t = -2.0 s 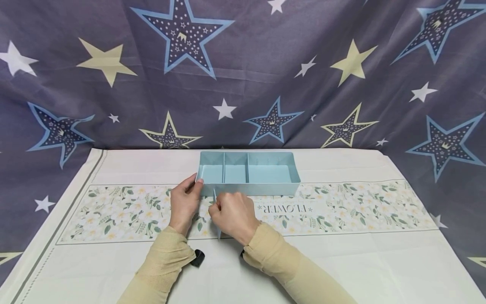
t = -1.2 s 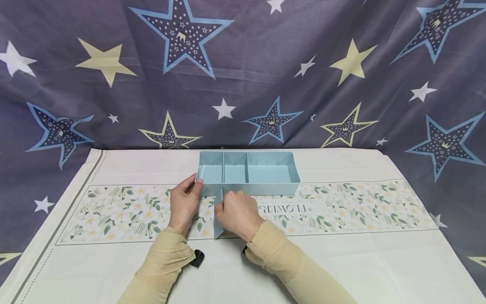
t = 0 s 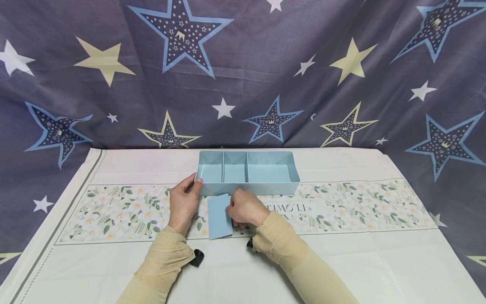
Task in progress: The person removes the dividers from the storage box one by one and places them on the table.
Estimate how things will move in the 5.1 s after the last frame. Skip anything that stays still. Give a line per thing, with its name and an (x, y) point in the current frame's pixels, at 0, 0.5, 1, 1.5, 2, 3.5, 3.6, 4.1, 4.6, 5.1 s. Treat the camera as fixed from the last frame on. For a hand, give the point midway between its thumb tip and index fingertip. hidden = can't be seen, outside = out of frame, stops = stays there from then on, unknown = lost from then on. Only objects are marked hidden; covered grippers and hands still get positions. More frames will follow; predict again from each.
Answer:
right hand: (226, 213) (226, 215) (224, 216) (224, 216) (224, 216) (228, 185) (228, 182) (232, 167) (240, 157) (242, 155)

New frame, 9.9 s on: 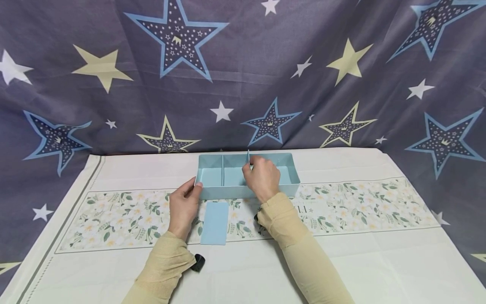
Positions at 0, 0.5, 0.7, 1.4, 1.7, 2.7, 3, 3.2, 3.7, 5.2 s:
light blue plastic divider: (248, 166) (249, 165) (249, 165) (249, 164) (249, 163) (247, 161) (245, 161) (243, 161) (238, 166) (240, 178)

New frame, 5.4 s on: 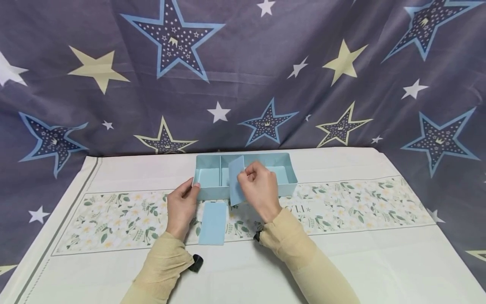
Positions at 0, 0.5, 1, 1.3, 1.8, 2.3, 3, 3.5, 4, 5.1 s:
light blue plastic divider: (238, 181) (238, 187) (239, 197) (240, 203) (242, 213) (242, 218) stops
right hand: (238, 174) (238, 181) (240, 189) (240, 194) (243, 203) (243, 209) (243, 210) (245, 210) (248, 212) (249, 212)

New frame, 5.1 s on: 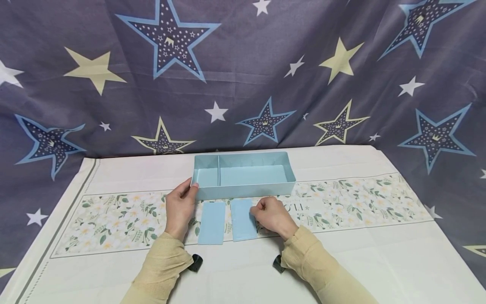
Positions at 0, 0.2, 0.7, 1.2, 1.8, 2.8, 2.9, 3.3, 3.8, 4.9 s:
right hand: (248, 211) (248, 211) (248, 210) (247, 205) (246, 201) (232, 185) (231, 183) (225, 178) (219, 172) (216, 167)

